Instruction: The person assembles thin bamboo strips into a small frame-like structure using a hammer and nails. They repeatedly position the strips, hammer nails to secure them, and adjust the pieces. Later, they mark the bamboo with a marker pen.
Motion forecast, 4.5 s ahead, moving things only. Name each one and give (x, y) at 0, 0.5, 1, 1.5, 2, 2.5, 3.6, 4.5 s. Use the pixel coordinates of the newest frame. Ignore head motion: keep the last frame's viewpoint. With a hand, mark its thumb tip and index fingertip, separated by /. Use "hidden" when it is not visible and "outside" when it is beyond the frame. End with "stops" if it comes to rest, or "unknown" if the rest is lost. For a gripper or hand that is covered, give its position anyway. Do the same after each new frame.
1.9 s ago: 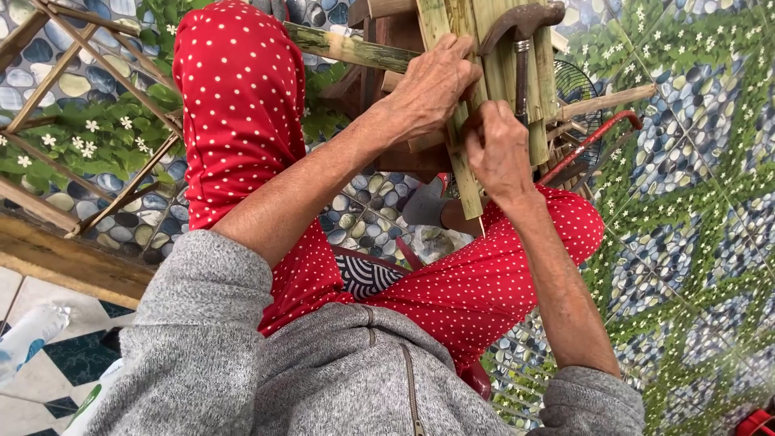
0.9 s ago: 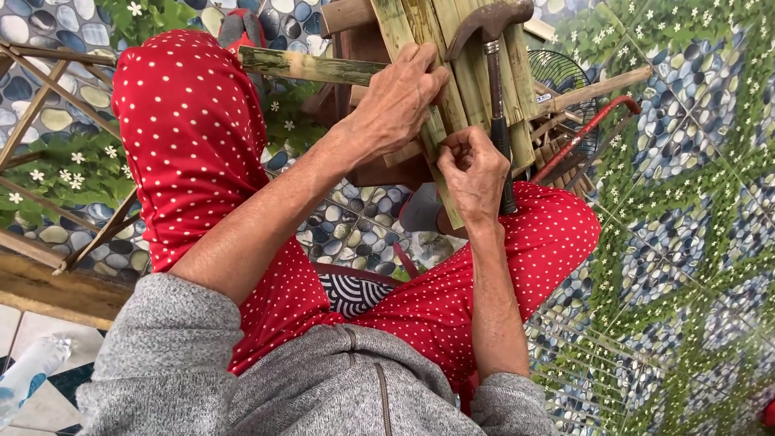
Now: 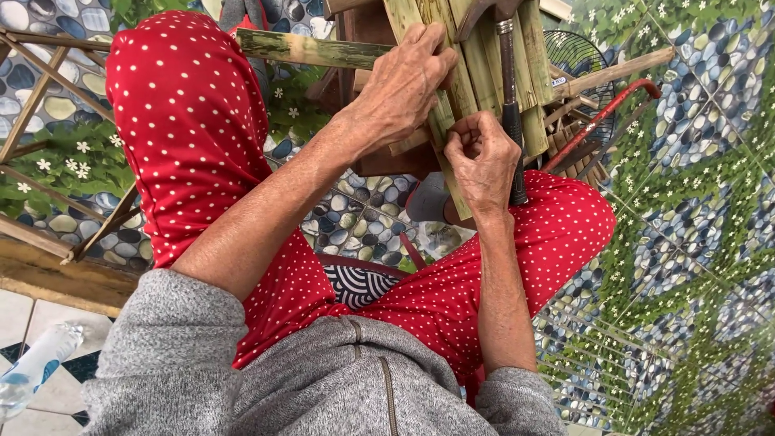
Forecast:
right hand: (457, 136)/(459, 137) (458, 135)/(460, 136) (458, 136)/(459, 135) (459, 136)/(459, 136) (459, 138)/(461, 136) (459, 135)/(462, 135) (460, 135)/(464, 134) (528, 104)/(530, 107)

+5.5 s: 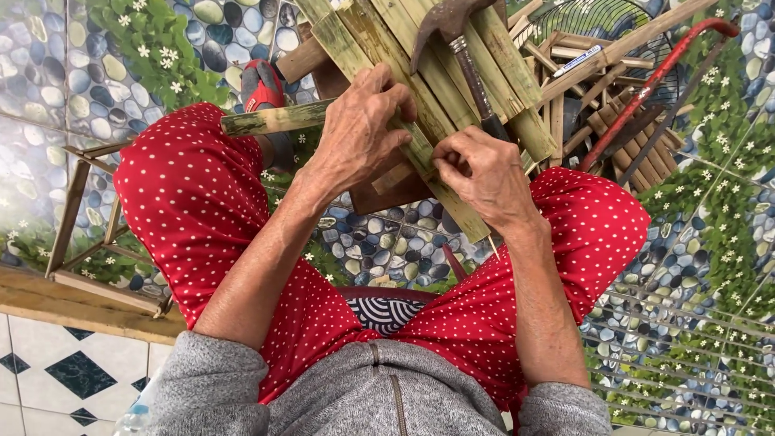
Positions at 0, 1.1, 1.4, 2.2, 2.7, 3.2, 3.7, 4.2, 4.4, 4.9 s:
right hand: (439, 160)/(438, 157) (436, 154)/(430, 153) (437, 155)/(431, 154) (438, 157)/(434, 156) (438, 156)/(434, 157) (438, 158)/(433, 157) (439, 159)/(434, 157) (445, 141)/(445, 141) (472, 121)/(470, 122) (442, 155)/(442, 150)

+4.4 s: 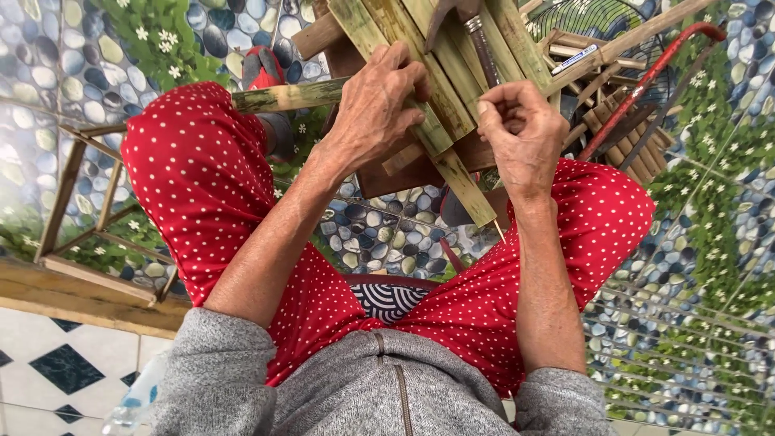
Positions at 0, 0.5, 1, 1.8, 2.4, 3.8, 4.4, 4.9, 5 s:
left hand: (417, 116)/(415, 97) (423, 114)/(418, 95) (419, 112)/(417, 95) (408, 110)/(413, 96) (405, 99)/(411, 93) (406, 100)/(411, 94) (411, 107)/(411, 95) stops
right hand: (487, 99)/(486, 99) (455, 135)/(456, 129) (449, 135)/(450, 131) (448, 126)/(444, 135) (453, 127)/(445, 125) (449, 143)/(448, 140) stops

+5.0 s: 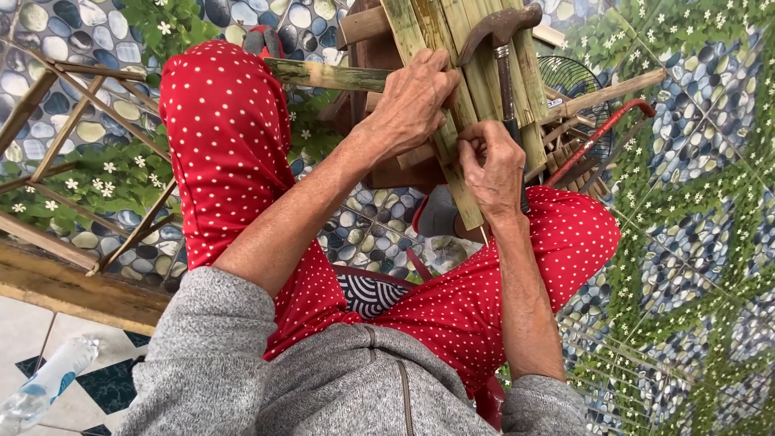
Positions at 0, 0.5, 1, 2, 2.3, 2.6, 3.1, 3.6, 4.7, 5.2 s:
short green bamboo strip: (423, 80) (424, 77) (441, 76) (441, 76) (435, 76) (424, 81) (425, 83) (423, 80) stops
left hand: (438, 112)/(440, 99) (441, 115)/(442, 101) (441, 25)/(448, 14) outside outside outside outside/(382, 4) outside (380, 8)/(380, 11) outside
right hand: (470, 143)/(466, 143) (512, 109)/(517, 103) (578, 88)/(580, 87) (562, 83)/(562, 78) (541, 85)/(541, 84) (528, 89)/(529, 88) (469, 68)/(469, 70) (421, 2)/outside (415, 76)/(415, 71) (414, 9)/(412, 11)

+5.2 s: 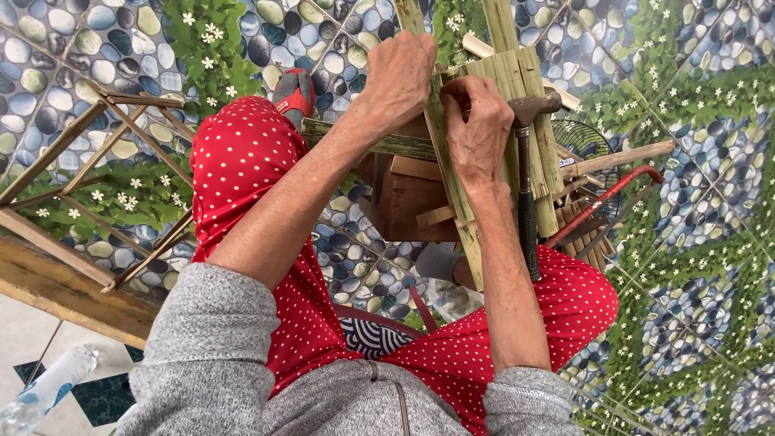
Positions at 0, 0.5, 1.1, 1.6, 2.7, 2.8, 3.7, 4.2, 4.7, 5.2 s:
short green bamboo strip: (444, 145) (443, 149) (444, 151) (443, 151) (443, 151) (441, 152) (445, 152) (445, 150) (433, 171) (448, 136)
right hand: (447, 91)/(445, 93) (442, 89)/(443, 90) (443, 85)/(444, 89) (439, 82)/(441, 88) (441, 79)/(443, 90) (442, 81)/(443, 90) (445, 79)/(442, 87) (452, 90)/(445, 87) (445, 83)/(443, 86) (454, 151)/(457, 150)

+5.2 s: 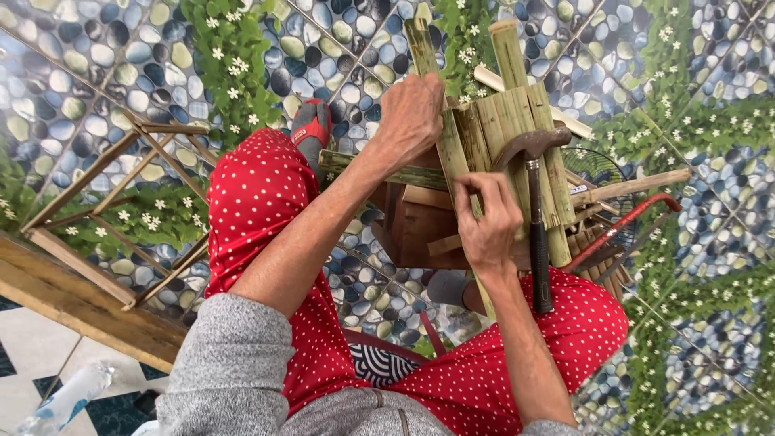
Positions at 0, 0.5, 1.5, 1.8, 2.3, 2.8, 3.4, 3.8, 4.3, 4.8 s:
short green bamboo strip: (454, 167) (459, 167) (460, 180) stops
left hand: (422, 92)/(430, 101) (430, 117)/(432, 106) (422, 105)/(428, 104) (421, 102)/(427, 103) (423, 97)/(429, 101) (429, 90)/(433, 101) (426, 93)/(432, 103) (435, 86)/(435, 102) (429, 90)/(435, 101) (425, 95)/(435, 98)
right hand: (459, 182)/(462, 181) (463, 175)/(463, 174) (460, 115)/(460, 117) (459, 113)/(461, 119) (462, 111)/(457, 114) (459, 124)/(463, 111) (472, 113)/(459, 113) (468, 115)/(455, 112) (460, 115)/(456, 121) (455, 120)/(453, 120)

